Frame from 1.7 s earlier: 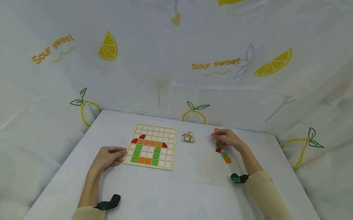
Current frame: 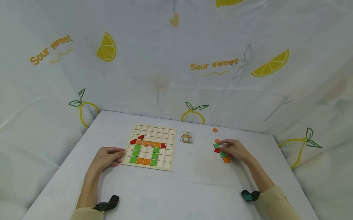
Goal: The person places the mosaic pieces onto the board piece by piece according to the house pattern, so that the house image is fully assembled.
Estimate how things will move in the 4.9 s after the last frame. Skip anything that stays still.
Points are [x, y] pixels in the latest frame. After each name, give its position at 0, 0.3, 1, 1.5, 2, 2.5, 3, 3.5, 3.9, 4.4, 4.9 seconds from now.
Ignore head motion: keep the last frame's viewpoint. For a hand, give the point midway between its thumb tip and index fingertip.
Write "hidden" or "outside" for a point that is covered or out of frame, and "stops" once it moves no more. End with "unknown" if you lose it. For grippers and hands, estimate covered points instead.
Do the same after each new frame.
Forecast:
green square tile: [216, 146] [216, 146] [214, 145] [205, 140] [183, 135] [159, 135] [147, 137] stops
right hand: [224, 147] [223, 146] [221, 147] [211, 143] [189, 137] [164, 136] [151, 138] [152, 138] [160, 135] [179, 132] [206, 136]

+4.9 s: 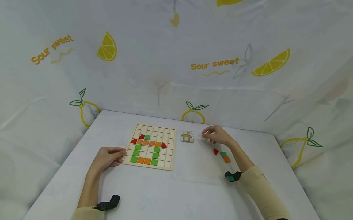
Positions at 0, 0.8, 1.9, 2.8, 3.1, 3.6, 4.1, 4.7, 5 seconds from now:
green square tile: [223, 154] [224, 155] [223, 153] [217, 148] [206, 142] [182, 137] [161, 137] [154, 138] [153, 138]
right hand: [207, 136] [231, 154] [229, 155] [224, 150] [213, 145] [188, 139] [165, 140] [159, 140] [157, 140]

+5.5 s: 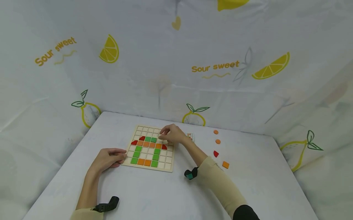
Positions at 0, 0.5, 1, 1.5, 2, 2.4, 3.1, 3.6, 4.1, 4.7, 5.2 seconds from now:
red quarter-circle tile: [216, 154] [216, 154] [216, 154] [216, 154] [216, 154] [216, 154] [216, 154] [216, 154] [216, 153] [215, 153] [195, 143]
right hand: [163, 137] [196, 134] [221, 142] [225, 151] [225, 155] [223, 156] [223, 156] [224, 157] [220, 156] [219, 156] [200, 146]

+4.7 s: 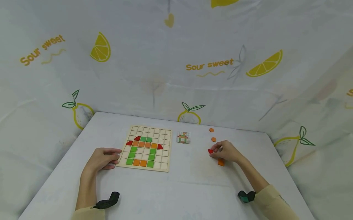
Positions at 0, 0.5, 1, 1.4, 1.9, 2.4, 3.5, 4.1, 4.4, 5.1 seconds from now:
red quarter-circle tile: [211, 151] [191, 142] [162, 138] [154, 140] stops
right hand: [215, 154] [196, 145] [166, 140] [159, 143] [160, 140] [159, 139] [156, 141] [158, 140] [154, 140] [179, 129]

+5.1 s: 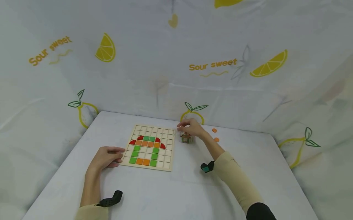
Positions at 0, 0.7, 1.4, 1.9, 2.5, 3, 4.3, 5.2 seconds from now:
orange square tile: [223, 163] [223, 163] [223, 163] [222, 161] [196, 144] [166, 135] [153, 135] [153, 134]
right hand: [182, 129] [218, 145] [228, 164] [227, 164] [200, 146] [170, 137] [157, 134] [158, 135]

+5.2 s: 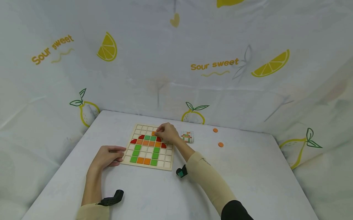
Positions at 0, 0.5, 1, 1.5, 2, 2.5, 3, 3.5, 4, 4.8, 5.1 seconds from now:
orange round tile: [215, 130] [215, 130] [215, 130] [215, 130] [215, 130] [215, 131] [198, 125] [165, 127] [156, 128] stops
right hand: [160, 134] [159, 134] [163, 132] [190, 126] [219, 129] [218, 131] [201, 125] [168, 128] [158, 129] [182, 125] [199, 127]

